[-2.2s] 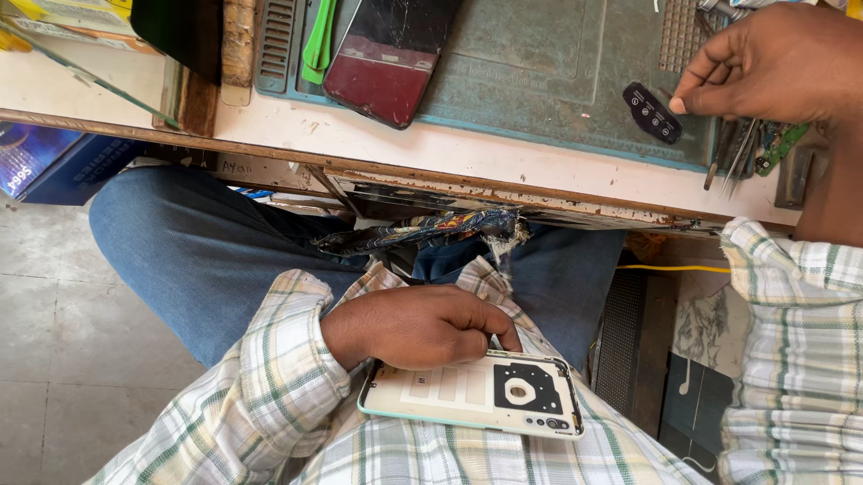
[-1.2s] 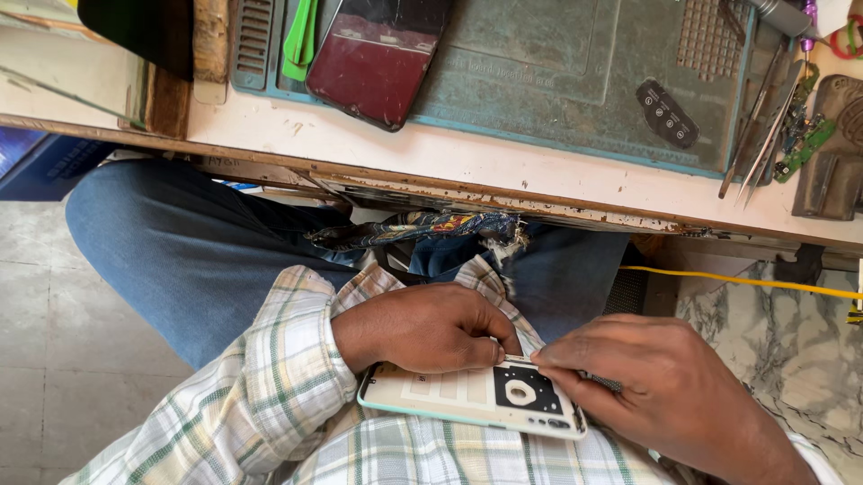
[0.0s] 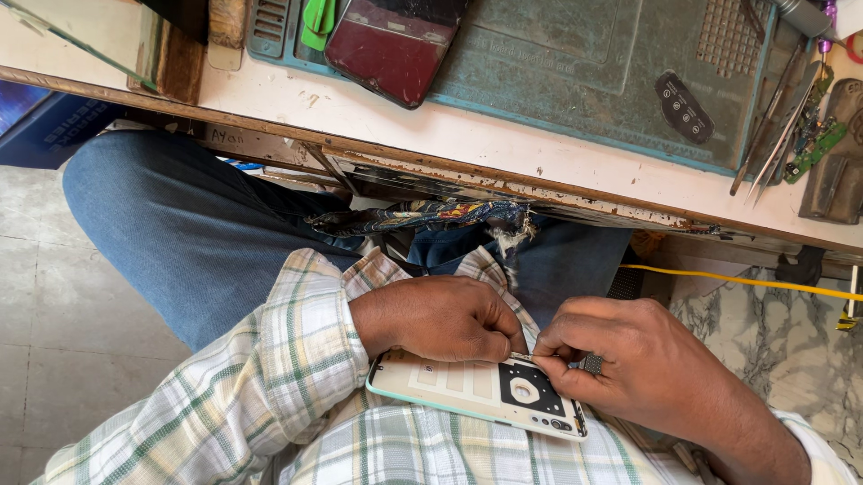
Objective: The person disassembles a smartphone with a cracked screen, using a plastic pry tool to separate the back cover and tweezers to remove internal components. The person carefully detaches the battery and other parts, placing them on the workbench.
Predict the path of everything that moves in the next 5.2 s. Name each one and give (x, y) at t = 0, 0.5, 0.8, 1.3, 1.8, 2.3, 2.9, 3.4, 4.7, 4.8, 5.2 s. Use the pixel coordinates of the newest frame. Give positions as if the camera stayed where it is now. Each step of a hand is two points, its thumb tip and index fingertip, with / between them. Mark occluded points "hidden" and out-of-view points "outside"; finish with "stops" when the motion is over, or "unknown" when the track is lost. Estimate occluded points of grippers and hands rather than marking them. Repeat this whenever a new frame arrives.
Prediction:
small silver side button strip: (522, 357) (522, 363) (523, 366) (526, 367) (525, 365) (525, 366) (521, 366) (521, 367) (508, 355) (503, 355) hidden
left hand: (508, 354)/(514, 363) (516, 361)/(506, 367) (517, 361)/(516, 366) (516, 361)/(508, 375) (513, 366)/(523, 372) (515, 367)/(512, 377) (510, 366)/(509, 378) (511, 364)/(509, 377) (485, 350)/(506, 366) (503, 346)/(512, 358) (482, 352)/(510, 268)
right hand: (545, 375)/(548, 360) (545, 381)/(547, 365) (546, 386)/(547, 369) (548, 389)/(547, 368) (546, 378)/(542, 359) (546, 381)/(546, 365) (544, 384)/(547, 367) (545, 383)/(538, 366) (537, 371)/(536, 356) (535, 376)/(533, 361) (560, 350)/(562, 327)

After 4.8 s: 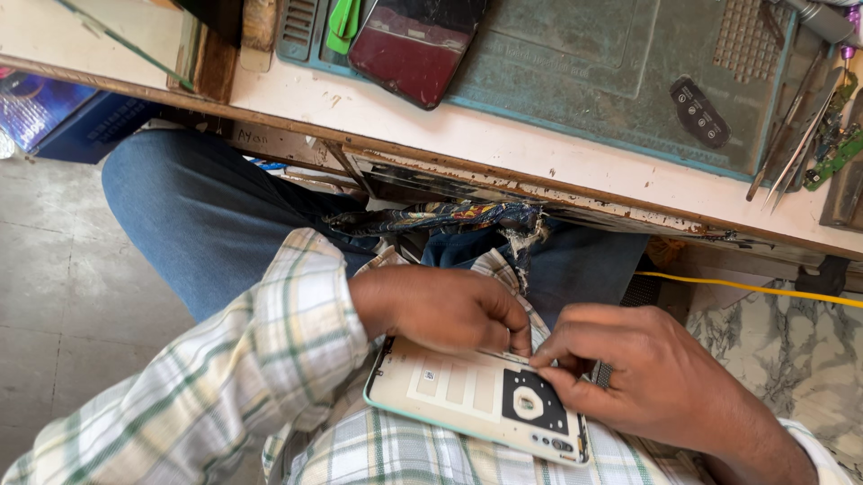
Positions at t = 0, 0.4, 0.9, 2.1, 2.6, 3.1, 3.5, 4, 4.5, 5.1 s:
white phone back cover: (477, 397) (481, 378) (509, 351) (526, 258) (543, 236) (523, 252) (518, 254) (515, 258) (594, 233) (690, 97)
left hand: (515, 348)/(524, 361) (495, 353)/(525, 269) (517, 337)/(487, 308) (499, 243)/(495, 236) (510, 226)/(510, 220) (493, 221)/(495, 199) (492, 221)/(497, 199) (483, 216)/(480, 213) (560, 197)/(545, 181) (524, 47)/outside
right hand: (547, 379)/(546, 364) (574, 354)/(577, 330) (594, 356)/(601, 338) (812, 100)/(830, 61) (539, 295)/(543, 246) (525, 318)/(543, 251) (524, 323)/(540, 254) (537, 329)/(527, 253) (675, 279)/(559, 248) (762, 141)/(672, 107)

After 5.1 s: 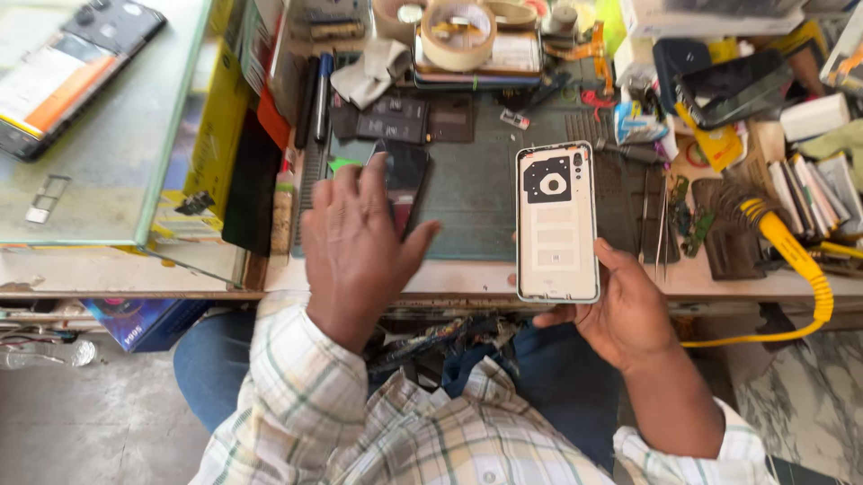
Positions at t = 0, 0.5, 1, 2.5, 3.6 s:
white phone back cover: (557, 224) (537, 202) stops
smartphone with cracked screen: (401, 186) (398, 185) (445, 189) (525, 359) (471, 360)
left hand: (432, 227)/(376, 156) (413, 230)/(356, 162) (436, 248)/(388, 139) (508, 357)/(515, 337) (455, 334)/(476, 300)
right hand: (603, 242)/(549, 231) (554, 228)/(575, 178) (542, 243)/(556, 188) (555, 315)/(524, 317) (507, 392)/(545, 302)

